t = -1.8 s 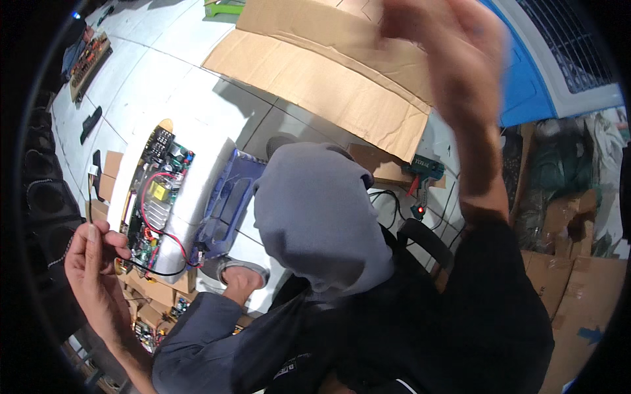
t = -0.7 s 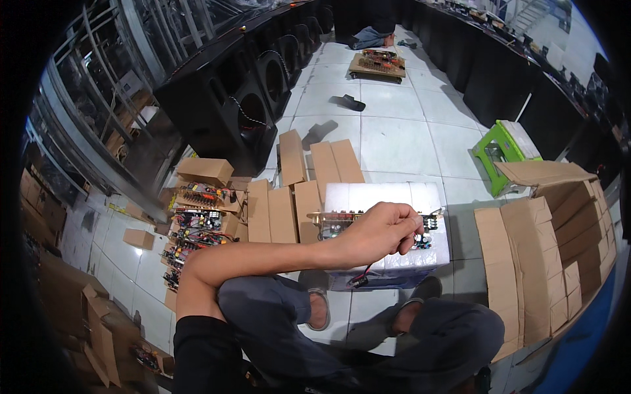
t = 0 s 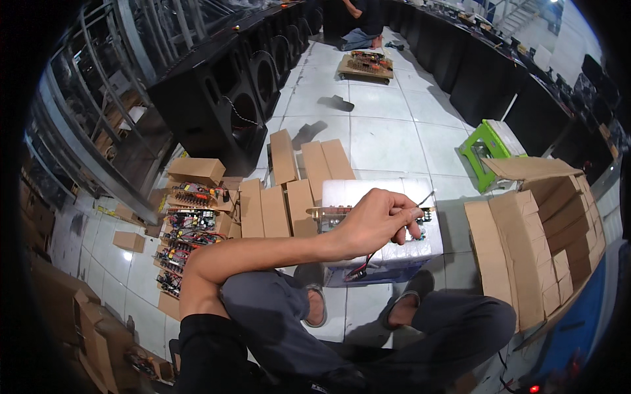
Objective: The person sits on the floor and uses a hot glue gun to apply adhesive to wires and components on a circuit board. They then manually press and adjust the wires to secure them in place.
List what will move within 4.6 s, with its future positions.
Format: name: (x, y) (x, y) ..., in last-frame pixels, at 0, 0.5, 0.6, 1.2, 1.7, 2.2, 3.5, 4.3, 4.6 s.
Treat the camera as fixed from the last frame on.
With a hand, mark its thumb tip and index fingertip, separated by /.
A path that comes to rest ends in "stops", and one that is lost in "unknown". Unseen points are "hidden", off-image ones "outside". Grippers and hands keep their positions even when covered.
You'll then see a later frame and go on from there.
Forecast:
teal hot glue gun: (548, 382) (471, 281) (465, 280) (460, 285) (460, 284) (462, 282) (459, 284) stops
red and black wire with connector: (417, 208) (410, 218) (409, 217) (415, 222) stops
left hand: (417, 211)/(417, 220) (406, 215)/(406, 233) (405, 217)/(405, 235) (409, 227)/(408, 242) (409, 227)/(408, 243) (410, 230)/(408, 245) (407, 228)/(408, 242) stops
right hand: (505, 341)/(502, 323) (440, 322)/(431, 290) (430, 318)/(423, 289) (424, 315)/(415, 299) (425, 311)/(415, 302) (428, 309)/(417, 300) (421, 311)/(412, 305) (426, 308)/(417, 302) (421, 312)/(414, 307)

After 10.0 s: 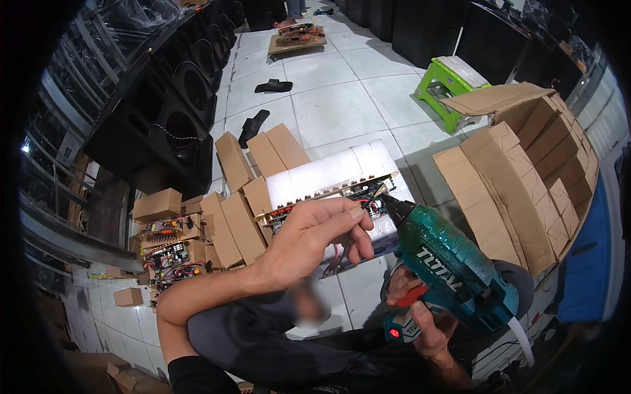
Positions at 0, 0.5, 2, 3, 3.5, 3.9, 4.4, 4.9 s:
right hand: (412, 304)/(401, 296) (411, 305)/(402, 293) (409, 306)/(401, 299) (416, 302)/(408, 291) (415, 303)/(407, 294) (422, 302)/(413, 290) stops

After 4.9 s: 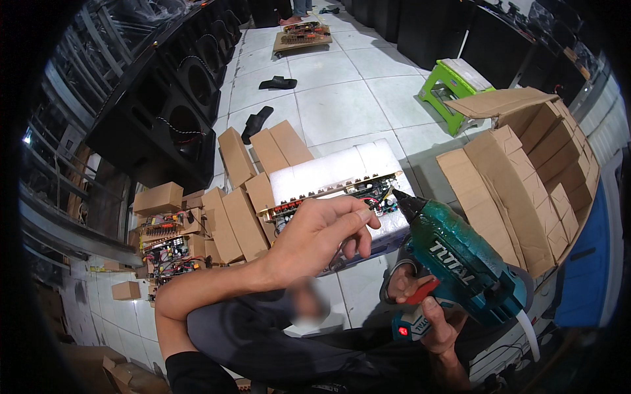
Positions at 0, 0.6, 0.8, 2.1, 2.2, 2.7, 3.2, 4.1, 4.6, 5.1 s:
left hand: (364, 214)/(374, 229) (368, 223)/(375, 228) (369, 224)/(373, 227) (367, 225)/(371, 227) (366, 224)/(371, 228) (364, 220)/(372, 225) (363, 217)/(371, 227) (371, 225)/(368, 237) stops

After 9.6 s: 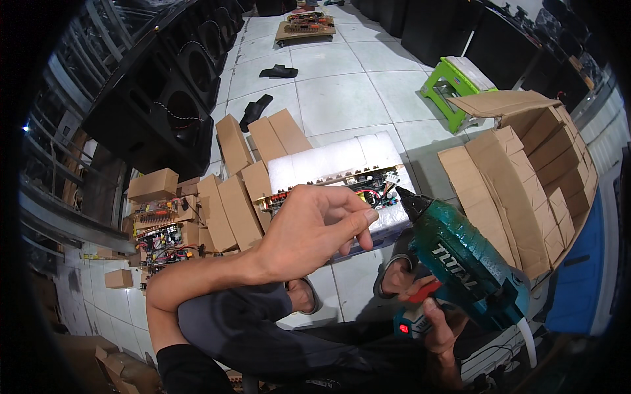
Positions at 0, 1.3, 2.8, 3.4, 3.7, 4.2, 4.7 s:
right hand: (429, 303)/(418, 285) (420, 305)/(419, 280) (423, 314)/(424, 285) (429, 307)/(426, 284) (429, 309)/(424, 285) (431, 308)/(429, 283) (441, 290)/(428, 283)

